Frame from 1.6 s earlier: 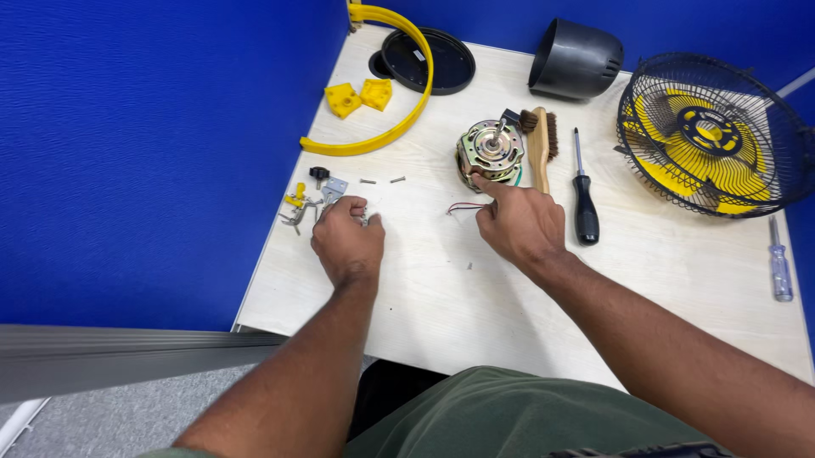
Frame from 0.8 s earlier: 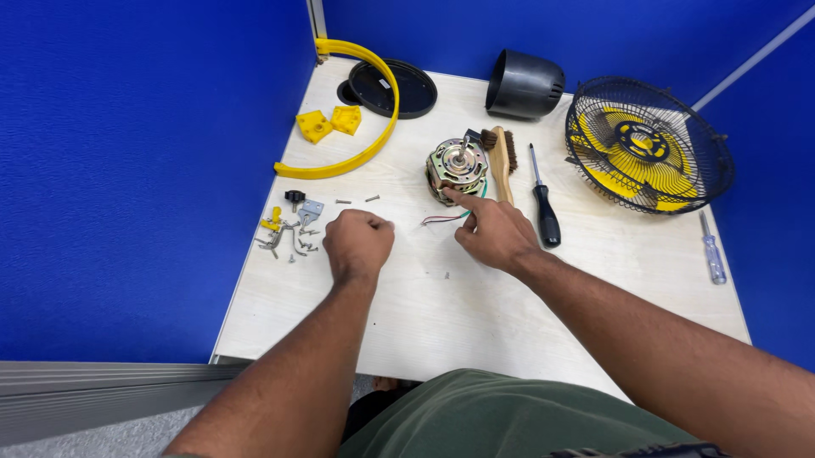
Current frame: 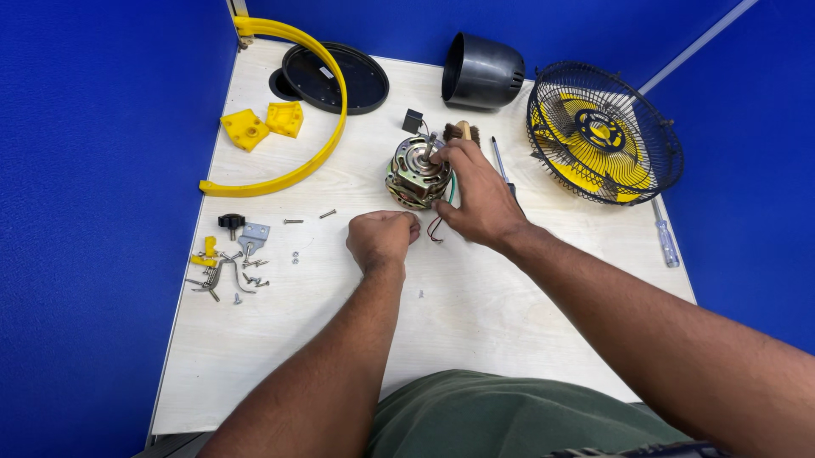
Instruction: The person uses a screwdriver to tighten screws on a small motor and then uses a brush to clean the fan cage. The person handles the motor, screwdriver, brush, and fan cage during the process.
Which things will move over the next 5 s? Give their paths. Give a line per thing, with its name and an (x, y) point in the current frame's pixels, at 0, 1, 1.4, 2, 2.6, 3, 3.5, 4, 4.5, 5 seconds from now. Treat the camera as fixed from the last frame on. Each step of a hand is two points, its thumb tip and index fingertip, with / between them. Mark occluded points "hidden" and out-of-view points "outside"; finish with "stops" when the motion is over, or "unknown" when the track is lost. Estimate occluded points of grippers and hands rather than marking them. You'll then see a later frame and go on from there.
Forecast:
black-handled screwdriver: (508, 186) (508, 186) (508, 186) (508, 186) (508, 186) (508, 186) (510, 198) (514, 183) (502, 128) (448, 132)
left hand: (411, 220)/(409, 220) (401, 205)/(402, 200) (403, 203)/(402, 198) (401, 199)/(402, 203) (408, 189)/(405, 198) (404, 183)/(400, 196) stops
right hand: (438, 209)/(438, 161) (421, 202)/(447, 160) (422, 201)/(447, 161) (423, 201)/(448, 162) (435, 200)/(447, 163) (439, 211)/(447, 158) (498, 224)/(511, 192) (520, 204)/(531, 179) (520, 118)/(556, 57) (457, 135)/(468, 68)

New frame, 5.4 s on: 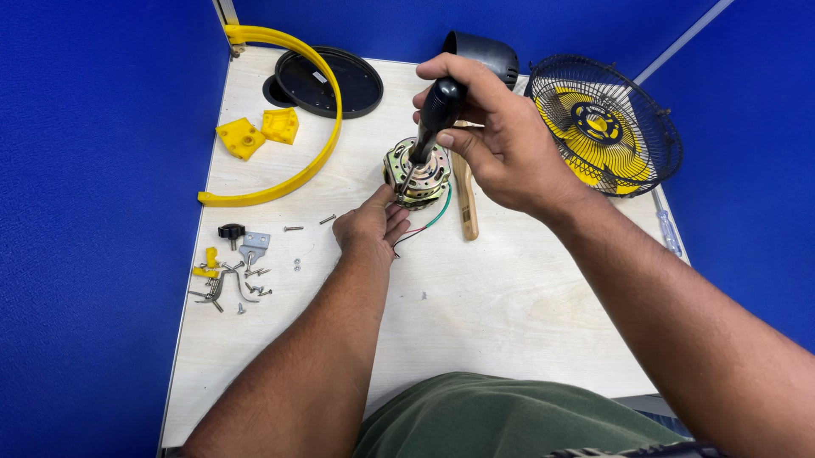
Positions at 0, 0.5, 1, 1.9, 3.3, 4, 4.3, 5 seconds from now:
black-handled screwdriver: (429, 131) (436, 126) (439, 124) (428, 132) (439, 138) (445, 146) (447, 144) (447, 140)
right hand: (435, 132)/(421, 67) (437, 103)/(443, 63) (428, 114)/(436, 43) (424, 107)/(413, 64) (436, 115)/(422, 79) (437, 113)/(429, 94) (455, 129)/(435, 92) (446, 115)/(422, 80)

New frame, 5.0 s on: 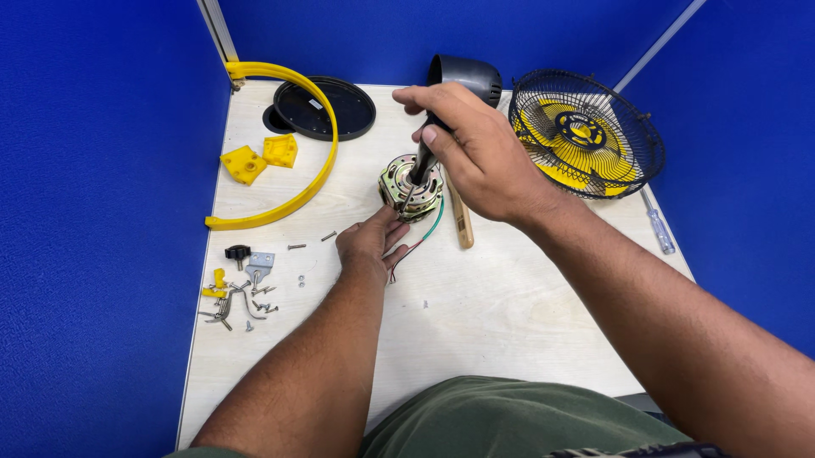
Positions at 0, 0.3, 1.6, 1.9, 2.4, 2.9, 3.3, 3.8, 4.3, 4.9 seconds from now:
black-handled screwdriver: (427, 153) (424, 158) (425, 152) (428, 159) (427, 161) (432, 152) (420, 159) (430, 158) (432, 154) (442, 164)
right hand: (426, 130)/(401, 99) (414, 139)/(408, 117) (421, 144)/(404, 109) (419, 140)/(428, 130) (415, 139)/(423, 132) (415, 146)/(425, 122) (401, 150)/(396, 126) (427, 132)/(412, 117) (422, 150)/(414, 115) (429, 144)/(426, 125)

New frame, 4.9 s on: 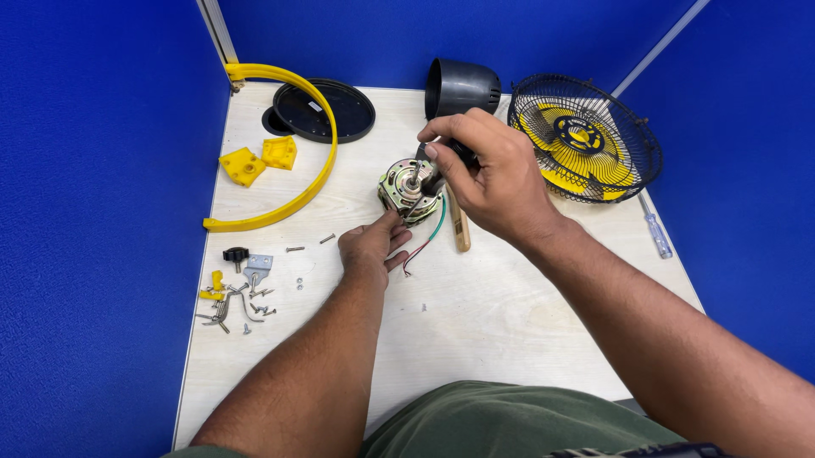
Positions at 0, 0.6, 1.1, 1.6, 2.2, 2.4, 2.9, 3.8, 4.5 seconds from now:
black-handled screwdriver: (442, 169) (436, 160) (433, 159) (436, 159) (430, 166) (430, 166) (430, 158) (439, 165) (438, 164)
left hand: (397, 213)/(393, 224) (399, 216)/(392, 226) (398, 217)/(392, 227) (399, 216)/(390, 226) (398, 218)/(392, 225) (399, 218)/(390, 226) (395, 216)/(391, 226) (423, 240)/(396, 144) (419, 228)/(378, 172)
right hand: (429, 149)/(426, 131) (429, 146)/(420, 112) (428, 152)/(410, 107) (431, 157)/(415, 108) (436, 141)/(416, 129) (429, 142)/(413, 127) (414, 154)/(420, 120) (450, 167)/(439, 141) (434, 171)/(447, 144)

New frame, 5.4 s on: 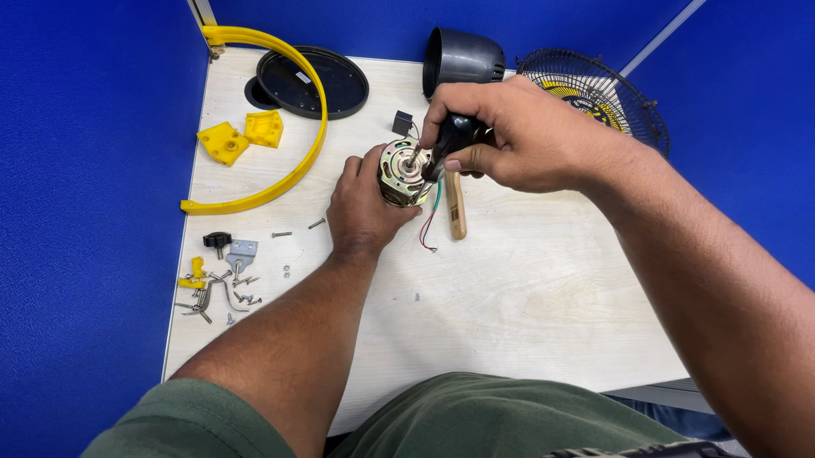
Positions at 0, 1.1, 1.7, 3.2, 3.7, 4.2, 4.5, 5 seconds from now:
black-handled screwdriver: (444, 148) (455, 147) (470, 148) (483, 210) (488, 201) stops
long metal screw: (316, 223) (316, 223) (316, 223) (316, 223) (333, 226) (392, 206) stops
left hand: (422, 217)/(384, 150) (420, 216)/(379, 154) (421, 218)/(374, 159) (301, 271)/(264, 236) (335, 230)/(324, 216) (390, 207)/(388, 202) (393, 205)/(392, 199) (395, 203)/(387, 192)
right hand: (443, 163)/(430, 141) (452, 138)/(457, 119) (467, 144)/(473, 120) (501, 250)/(478, 234) (438, 268)/(428, 259) (408, 219)/(406, 193) (399, 206)/(402, 198) (411, 213)/(406, 204)

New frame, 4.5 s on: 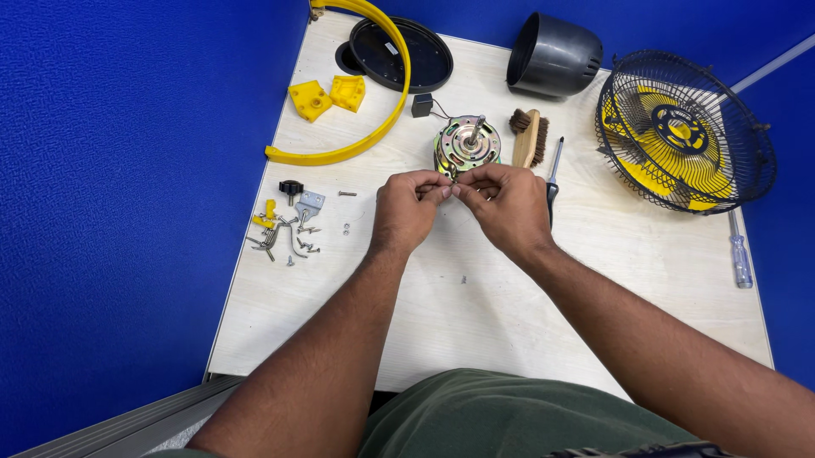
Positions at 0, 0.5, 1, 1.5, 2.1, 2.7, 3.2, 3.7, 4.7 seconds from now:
left hand: (449, 189)/(449, 183) (452, 186)/(447, 174) (448, 180)/(442, 171) (446, 191)/(441, 183) (396, 227)/(383, 206) (357, 233)/(335, 208) (392, 210)/(378, 194) (454, 201)/(449, 197) (444, 191)/(440, 190)
right hand: (456, 190)/(460, 183) (467, 199)/(463, 189) (477, 211)/(472, 207) (471, 223)/(453, 186) (476, 221)/(458, 181) (474, 239)/(460, 181) (480, 238)/(480, 175) (500, 210)/(499, 176) (487, 216)/(475, 180)

